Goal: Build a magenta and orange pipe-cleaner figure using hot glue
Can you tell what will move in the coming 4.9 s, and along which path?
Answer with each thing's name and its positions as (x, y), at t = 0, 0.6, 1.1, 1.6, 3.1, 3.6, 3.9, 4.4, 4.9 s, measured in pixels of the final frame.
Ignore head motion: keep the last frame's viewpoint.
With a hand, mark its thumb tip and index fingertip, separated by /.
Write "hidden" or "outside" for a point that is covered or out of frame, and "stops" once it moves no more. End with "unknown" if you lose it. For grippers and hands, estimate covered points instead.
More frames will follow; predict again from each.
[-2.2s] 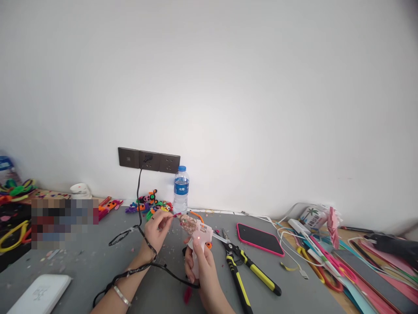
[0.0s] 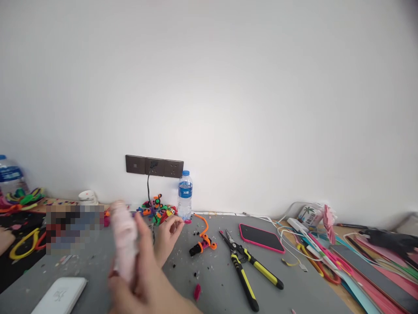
pink hot glue gun: (124, 235) (115, 242) (120, 245) stops
short magenta pipe-cleaner piece: (187, 222) (196, 233) (192, 227) (194, 229) (199, 239) stops
tiny black bead: (195, 274) (195, 274) (195, 274) (196, 273) (200, 233) stops
left hand: (183, 222)/(183, 218) (192, 232)/(190, 236) (189, 227)/(187, 231) (190, 228)/(188, 233) (195, 239)/(195, 243) stops
right hand: (111, 282)/(135, 223) (112, 267)/(123, 229) (193, 263)/(188, 265) (199, 272)/(198, 275) (207, 236)/(204, 240) (208, 235)/(205, 238) (207, 237)/(204, 240) (208, 234)/(207, 237) (207, 238)/(205, 240)

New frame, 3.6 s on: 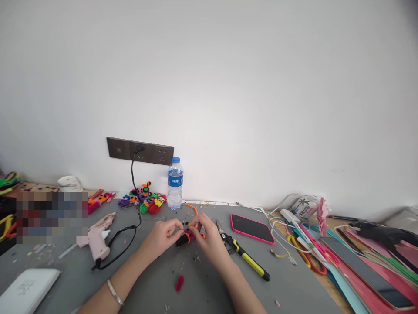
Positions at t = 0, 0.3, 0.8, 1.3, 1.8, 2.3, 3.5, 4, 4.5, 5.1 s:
short magenta pipe-cleaner piece: (186, 230) (186, 230) (187, 232) (187, 231) (187, 232) (187, 232) (182, 232) (176, 258) stops
left hand: (181, 230)/(181, 233) (182, 230)/(182, 234) (182, 230)/(181, 234) (182, 231)/(182, 234) (183, 232)/(182, 235) (183, 233)/(183, 236) (180, 227)/(177, 233) (177, 252)/(173, 257) (174, 243)/(167, 251) (174, 219)/(170, 229)
right hand: (195, 226)/(192, 230) (194, 228)/(191, 232) (195, 225)/(193, 229) (193, 229)/(192, 232) (193, 231)/(191, 234) (194, 231)/(192, 237) (202, 218)/(200, 218) (190, 233)/(192, 243) (184, 266)/(185, 266) (185, 280)/(180, 278)

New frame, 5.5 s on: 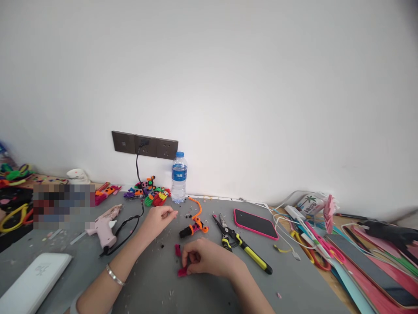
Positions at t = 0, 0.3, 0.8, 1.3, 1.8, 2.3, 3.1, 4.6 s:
short magenta pipe-cleaner piece: (182, 272) (182, 271) (178, 273) (175, 272) (174, 273) (172, 273) (170, 276) (178, 250)
right hand: (189, 276)/(185, 270) (190, 274)/(186, 272) (188, 274)/(183, 274) (188, 274)/(183, 274) (180, 287)/(171, 267) (178, 285)/(168, 271) (178, 281)/(173, 271) (185, 248)/(178, 254)

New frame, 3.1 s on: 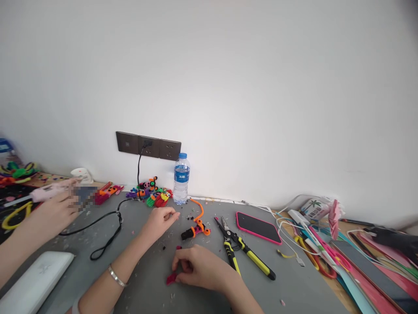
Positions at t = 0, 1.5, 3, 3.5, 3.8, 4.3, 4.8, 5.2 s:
short magenta pipe-cleaner piece: (172, 278) (179, 252) (191, 224) (193, 225) (193, 226) (191, 223) stops
left hand: (179, 213)/(175, 223) (180, 212)/(176, 223) (190, 228)/(194, 223) (190, 224)/(192, 228) (190, 225)/(190, 228) (189, 219)/(188, 223) stops
right hand: (179, 284)/(174, 274) (187, 251)/(180, 256) (195, 224)/(203, 229) (195, 225)/(204, 230) (195, 226)/(202, 229) (198, 219)/(199, 224) (201, 217)/(196, 218) (202, 222)/(197, 221)

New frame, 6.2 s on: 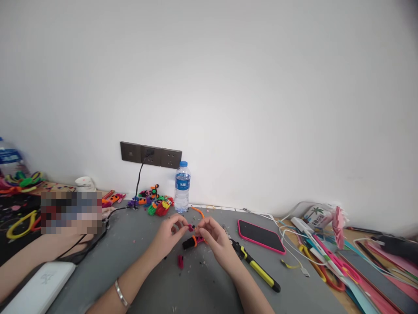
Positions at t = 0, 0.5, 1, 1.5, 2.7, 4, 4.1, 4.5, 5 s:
right hand: (201, 227)/(200, 230) (204, 223)/(201, 222) (196, 234)/(191, 232) (197, 231)/(195, 231) (214, 217)/(212, 225) (197, 235)/(193, 236) (200, 231)/(193, 232) (200, 232)/(195, 238) (198, 248)/(196, 251)

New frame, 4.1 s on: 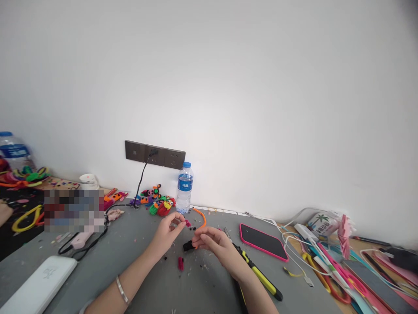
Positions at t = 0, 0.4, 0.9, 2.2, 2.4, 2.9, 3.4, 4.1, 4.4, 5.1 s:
short magenta pipe-cleaner piece: (188, 223) (188, 223) (188, 224) (194, 231) (195, 230) (196, 231) (196, 234) (196, 233) (196, 233) hidden
left hand: (186, 221)/(185, 224) (186, 221)/(185, 224) (186, 221)/(185, 224) (193, 229)/(191, 232) (191, 226)/(191, 229) (193, 230)/(193, 234) stops
right hand: (202, 234)/(195, 234) (202, 234)/(196, 240) (199, 250)/(197, 253) (197, 234)/(196, 238) (199, 231)/(198, 237) (201, 234)/(200, 239) (205, 234)/(201, 236) (202, 237)/(201, 242) (202, 237)/(200, 242) (147, 245)/(139, 232)

